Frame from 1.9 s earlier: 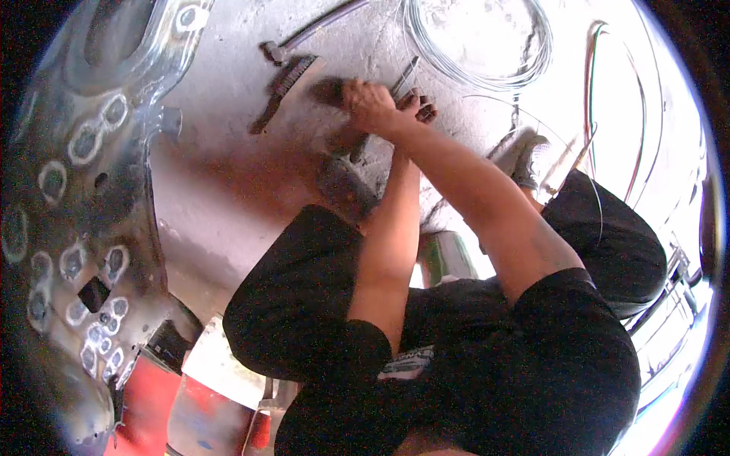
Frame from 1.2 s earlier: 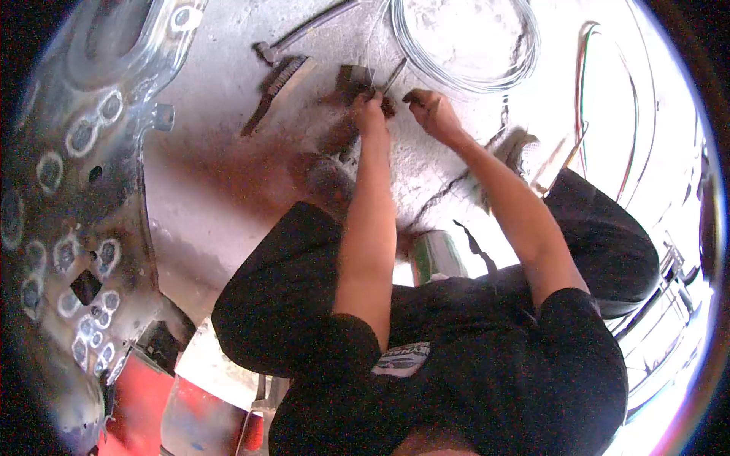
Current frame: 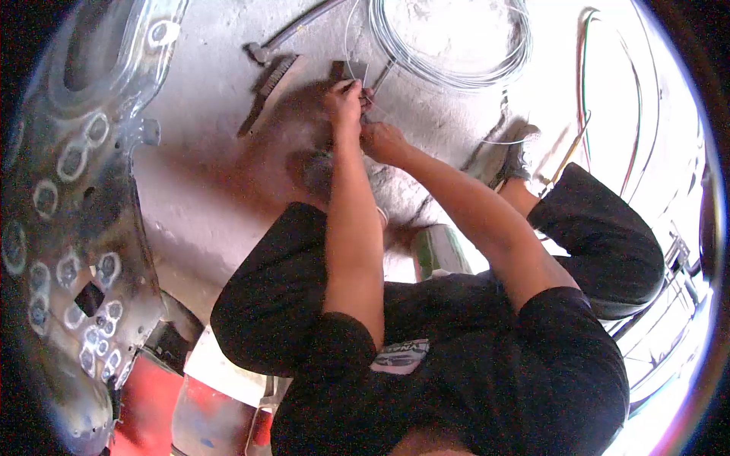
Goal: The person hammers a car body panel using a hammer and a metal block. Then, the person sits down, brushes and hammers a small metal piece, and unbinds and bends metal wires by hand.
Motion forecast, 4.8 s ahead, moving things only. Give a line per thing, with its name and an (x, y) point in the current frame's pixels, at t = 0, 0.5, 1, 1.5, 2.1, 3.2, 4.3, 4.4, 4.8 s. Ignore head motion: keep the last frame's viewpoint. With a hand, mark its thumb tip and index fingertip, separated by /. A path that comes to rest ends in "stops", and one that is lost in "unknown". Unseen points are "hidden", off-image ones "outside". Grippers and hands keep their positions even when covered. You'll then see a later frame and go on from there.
dark metal block: (350, 72) (350, 72) (350, 72) (336, 80) (355, 84) (343, 86) stops
left hand: (360, 81)/(362, 82) (364, 83)/(366, 90) (365, 79)/(368, 89) (409, 88)/(411, 95) (414, 87)/(400, 81) (424, 106)/(414, 97) (393, 90)/(404, 101) (379, 87)/(397, 100) (381, 95)/(394, 105)
right hand: (362, 140)/(361, 137) (362, 63)/(361, 56) (325, 20)/(315, 10) (345, 103)/(338, 73) (367, 94)/(365, 85) (354, 104)/(346, 84) (349, 65)/(336, 59) (336, 29)/(321, 21) (321, 27)/(320, 22)

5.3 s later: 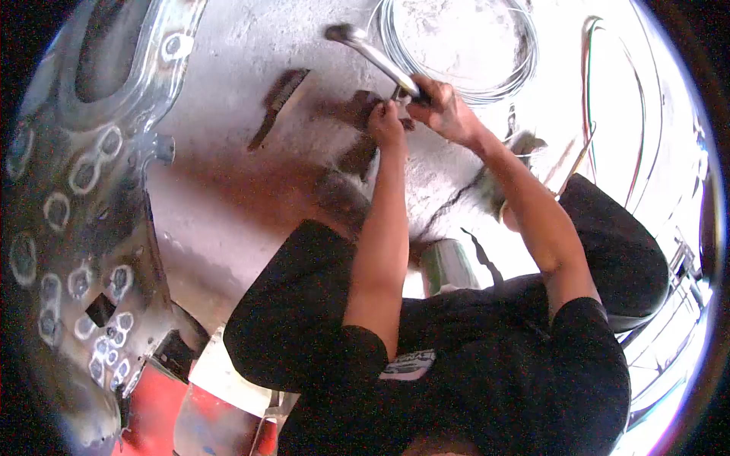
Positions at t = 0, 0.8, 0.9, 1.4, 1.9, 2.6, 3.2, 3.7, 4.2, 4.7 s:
metal hammer: (376, 57) (381, 66) (390, 67) (390, 93) (389, 95) (392, 73) (375, 76) (378, 69) (355, 78) (355, 78)
thin strand of wire: hidden hidden hidden hidden hidden hidden hidden hidden (445, 110) (524, 124)
left hand: (390, 102)/(394, 104) (372, 100)/(375, 110) (370, 98)/(383, 111) (367, 101)/(378, 115) (366, 101)/(377, 114) (368, 105)/(376, 116) (370, 109)/(382, 124) (370, 108)/(381, 121) (385, 91)/(396, 90) (413, 96)/(421, 94)
right hand: (415, 105)/(413, 96) (390, 98)/(394, 89) (402, 104)/(406, 96) (414, 110)/(404, 86) (411, 111)/(396, 87) (418, 97)/(404, 73) (405, 97)/(386, 69) (399, 88)/(387, 65) (440, 104)/(435, 85) (592, 153)/(586, 144)

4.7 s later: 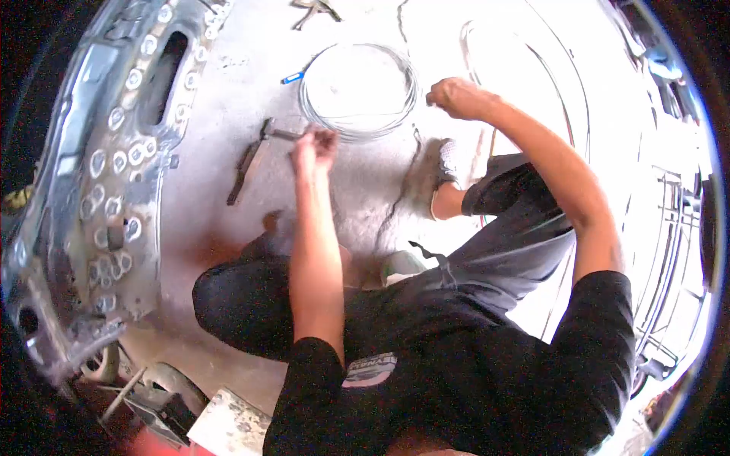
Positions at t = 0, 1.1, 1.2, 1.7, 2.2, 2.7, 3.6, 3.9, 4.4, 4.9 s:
coil of silver wire: (358, 91) (358, 91) (358, 91) (358, 91) (358, 91) (358, 91) (380, 120) stops
thin strand of wire: (382, 114) (393, 192) (395, 184) (387, 166) (402, 181) (409, 196) (416, 200) (428, 200) (465, 117) (514, 57)
left hand: (312, 129)/(315, 126) (355, 171)/(360, 170) (384, 177)/(386, 176) (329, 151)/(336, 148) (436, 188)/(441, 185) (364, 172)/(368, 170) (368, 186)/(372, 182) (380, 178)/(385, 178) (360, 191)/(364, 192) (356, 153)/(344, 160)
right hand: (441, 103)/(433, 101) (378, 171)/(377, 166) (360, 166)/(362, 162) (411, 172)/(405, 171) (370, 168)/(367, 163) (438, 219)/(436, 216) (447, 205)/(442, 203) (461, 212)/(459, 207) (510, 142)/(502, 142) (571, 88)/(566, 80)

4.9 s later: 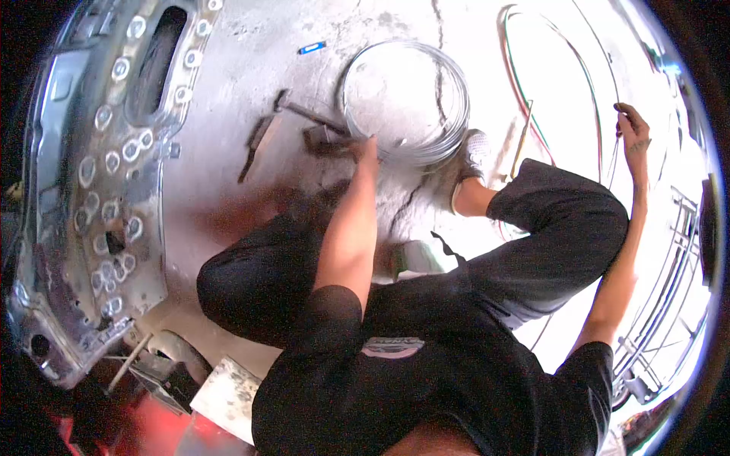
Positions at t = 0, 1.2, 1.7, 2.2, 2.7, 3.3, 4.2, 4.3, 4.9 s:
coil of silver wire: (404, 103) (277, 61) (220, 96) hidden hidden hidden (269, 50) (249, 49) (219, 102)
thin strand of wire: (565, 63) (497, 24) (492, 25) (498, 34) (485, 36) (483, 38) (475, 43) (476, 40) outside
long metal file with dark handle: hidden hidden hidden hidden hidden (347, 146) (357, 125) stops
left hand: (376, 135)/(363, 139) (253, 104)/(259, 101) (236, 104)/(249, 99) (230, 97)/(245, 85) (229, 75)/(240, 70) (337, 108)/(340, 111) (290, 78)/(289, 83) (258, 76)/(258, 82) (386, 20)/(393, 7)
right hand: (620, 113)/(616, 102) (595, 89)/(588, 84) (587, 86)/(580, 84) (587, 92)/(580, 89) (579, 88)/(572, 85) (573, 85)/(566, 83) (561, 78)/(556, 79) (563, 78)/(557, 79) (626, 60)/(604, 39)

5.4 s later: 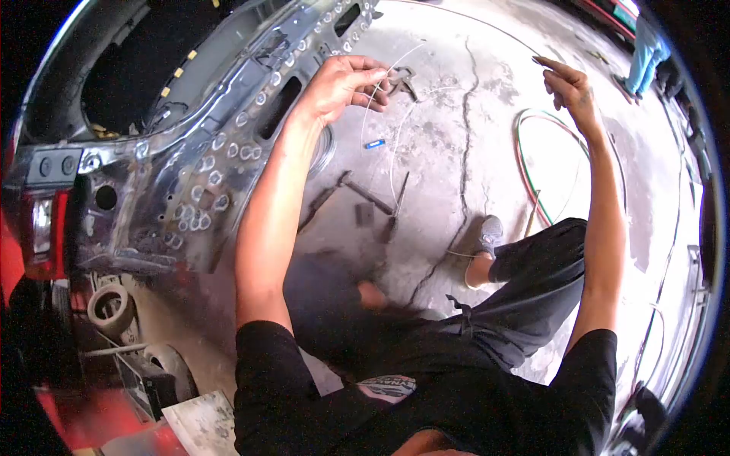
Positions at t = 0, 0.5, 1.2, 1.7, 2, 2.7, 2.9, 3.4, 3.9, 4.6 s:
thin strand of wire: (451, 36) (438, 38) (452, 77) (449, 74) (448, 90) (449, 72) (452, 68) (450, 78) (431, 83) (445, 79)
left hand: (383, 71)/(389, 76) (365, 79)/(374, 82) (371, 78)/(375, 83) (371, 60)/(377, 66) (345, 38)/(358, 40) (361, 42)/(369, 41) (378, 46)/(378, 39) (392, 56)/(394, 53) (380, 54)/(397, 58) (423, 89)/(430, 79)
right hand: (548, 74)/(535, 60) (530, 73)/(517, 58) (532, 94)/(517, 79) (522, 106)/(510, 96) (484, 147)/(471, 138) (492, 143)/(479, 131) (497, 139)/(483, 128) (489, 129)/(476, 106) (479, 139)/(463, 117) (483, 130)/(470, 109)

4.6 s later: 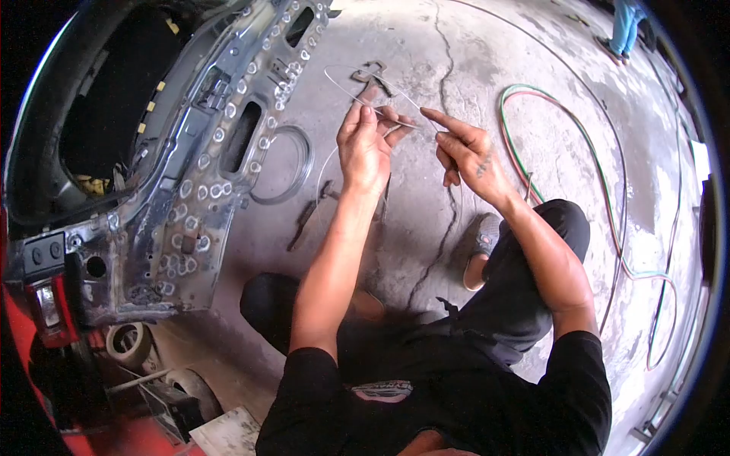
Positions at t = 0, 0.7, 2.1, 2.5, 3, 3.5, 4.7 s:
thin strand of wire: (390, 87) (386, 94) (401, 108) (375, 123) (379, 116) (366, 126) (409, 136)
left hand: (366, 105)/(376, 89) (377, 112)/(386, 100) (363, 101)/(373, 108) (312, 74)/(327, 69) (292, 79)/(306, 76) (290, 83)/(301, 78) (394, 143)/(400, 147)
right hand: (443, 140)/(426, 116) (439, 142)/(420, 121) (460, 113)/(458, 110) (407, 191)/(410, 187) (426, 161)/(424, 162) (409, 175)/(408, 173) (432, 137)/(430, 132)

